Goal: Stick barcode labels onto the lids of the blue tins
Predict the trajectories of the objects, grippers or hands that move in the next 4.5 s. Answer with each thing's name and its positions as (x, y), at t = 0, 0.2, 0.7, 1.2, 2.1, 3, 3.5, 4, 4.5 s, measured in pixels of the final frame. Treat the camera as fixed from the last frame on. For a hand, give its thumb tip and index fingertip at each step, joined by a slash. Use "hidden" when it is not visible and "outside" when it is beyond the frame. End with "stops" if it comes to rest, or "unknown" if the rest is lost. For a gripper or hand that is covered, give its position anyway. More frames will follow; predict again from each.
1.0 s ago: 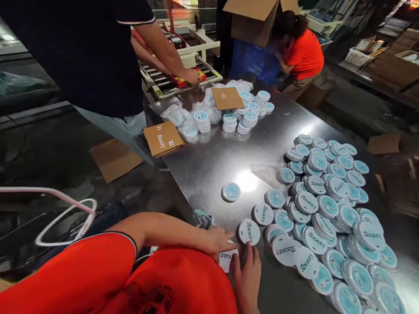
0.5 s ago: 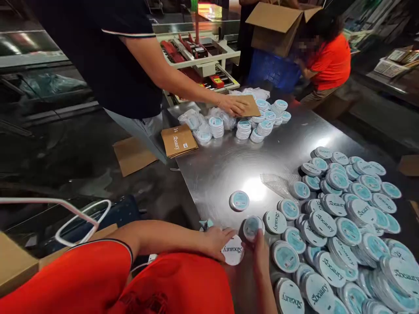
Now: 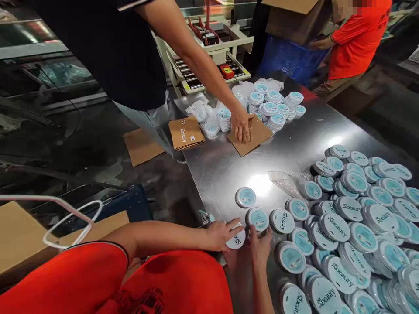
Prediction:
barcode label strip: (206, 217) (204, 211) (205, 213) (201, 199) (219, 177) (227, 181) (220, 182) (220, 185) (223, 192)
round blue tin: (235, 235) (227, 221) (224, 200) (225, 204) (230, 203) stops
round blue tin: (283, 221) (283, 221) (278, 216) (273, 203) (265, 193) (257, 198) (258, 193) (258, 195) (257, 192)
round blue tin: (298, 209) (298, 209) (298, 209) (298, 209) (298, 209) (281, 213) (272, 211) (272, 210) (267, 214)
left hand: (229, 250)/(242, 226) (224, 232)/(231, 211) (220, 191)/(220, 196) (225, 219)/(228, 193) (245, 194)/(255, 178) (248, 204)/(266, 197) (250, 199)/(256, 185) (252, 204)/(262, 189) (258, 215)/(268, 203)
right hand: (257, 223)/(267, 225) (261, 220)/(270, 223) (271, 222)/(286, 211) (285, 205)/(285, 205) (260, 196)/(280, 195) (278, 214)/(292, 206) (280, 217)/(281, 214) (269, 212)/(283, 207) (276, 213)/(283, 224)

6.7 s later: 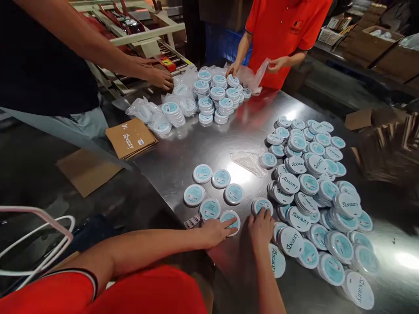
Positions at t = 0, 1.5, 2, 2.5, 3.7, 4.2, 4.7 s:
barcode label strip: (193, 222) (224, 242) (212, 252) (229, 281) (209, 255) (212, 255) (215, 244)
round blue tin: (276, 260) (272, 258) (258, 252) (247, 257) (248, 257) (247, 262) (248, 253)
round blue tin: (263, 208) (253, 208) stops
round blue tin: (289, 241) (300, 284) (288, 287) (282, 293) (288, 291) (285, 296) (274, 278)
round blue tin: hidden (283, 234) (283, 234) (278, 235) (273, 239) stops
left hand: (224, 236)/(235, 230) (261, 268)/(275, 260) (250, 274)/(259, 243) (241, 239)/(242, 252) (241, 271)/(251, 248) (242, 274)/(250, 258) (243, 269)/(256, 250)
right hand: (255, 213)/(262, 208) (315, 291)/(294, 276) (291, 296)/(302, 286) (273, 238)/(285, 229) (286, 288)/(295, 279) (285, 294)/(291, 303) (275, 276)/(279, 285)

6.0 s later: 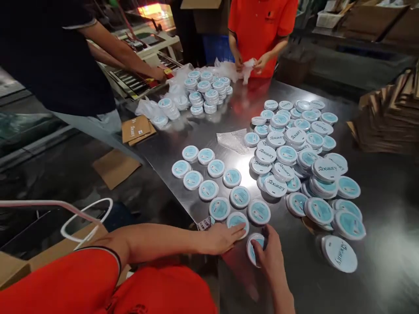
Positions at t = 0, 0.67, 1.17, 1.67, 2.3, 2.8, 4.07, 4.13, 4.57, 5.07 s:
barcode label strip: (204, 224) (205, 215) (201, 210) (220, 230) (216, 243) (216, 238) (153, 219) (151, 215) (147, 183) (148, 187)
round blue tin: (257, 249) (255, 243) (258, 238) (260, 236) (258, 239) (258, 238) hidden hidden hidden hidden
round blue tin: (339, 254) (339, 254) (332, 247) (301, 269) (291, 239) (281, 233) hidden hidden hidden hidden
left hand: (232, 246)/(245, 232) (235, 195)/(238, 181) (242, 229)/(253, 212) (253, 261)/(267, 246) (247, 282)/(257, 264) (247, 270)/(257, 254) (152, 215)/(167, 186) (148, 209)/(162, 180) (147, 190)/(161, 163) (154, 183)/(168, 171)
right hand: (255, 237)/(265, 224) (252, 252)/(258, 232) (321, 237)/(341, 237) (318, 281)/(303, 276) (285, 240)/(278, 248) (306, 202)/(330, 201) (157, 224)/(163, 222) (158, 216)/(165, 213) (146, 175)/(158, 182) (145, 175)/(155, 182)

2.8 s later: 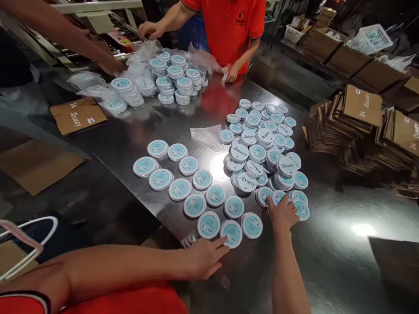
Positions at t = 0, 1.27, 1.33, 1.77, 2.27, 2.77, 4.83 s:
barcode label strip: (189, 241) (106, 235) (102, 230) (96, 188) (98, 193) (108, 188) (108, 179)
left hand: (220, 266)/(230, 248) (104, 231)/(126, 193) (98, 223)/(119, 185) (95, 198)/(118, 162) (106, 188)/(127, 172) (119, 180)/(122, 181) (112, 166)/(119, 173)
right hand: (272, 196)/(289, 193) (113, 240)/(121, 236) (114, 230)/(124, 224) (94, 179)/(113, 186) (91, 178)/(109, 185) (106, 175)/(120, 184) unknown

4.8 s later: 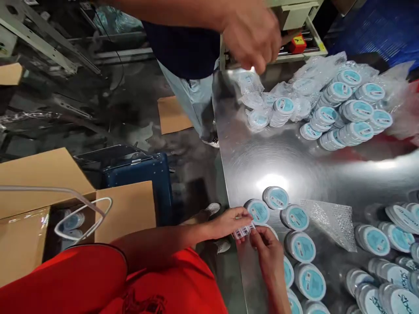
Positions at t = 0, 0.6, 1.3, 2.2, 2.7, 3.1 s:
barcode label strip: (244, 231) (235, 230) (239, 228) (244, 266) (240, 259) hidden
left hand: (256, 225)/(250, 224) (242, 232)/(237, 230) (246, 229)/(240, 228) (251, 272)/(243, 263) (245, 265)/(241, 263) unknown

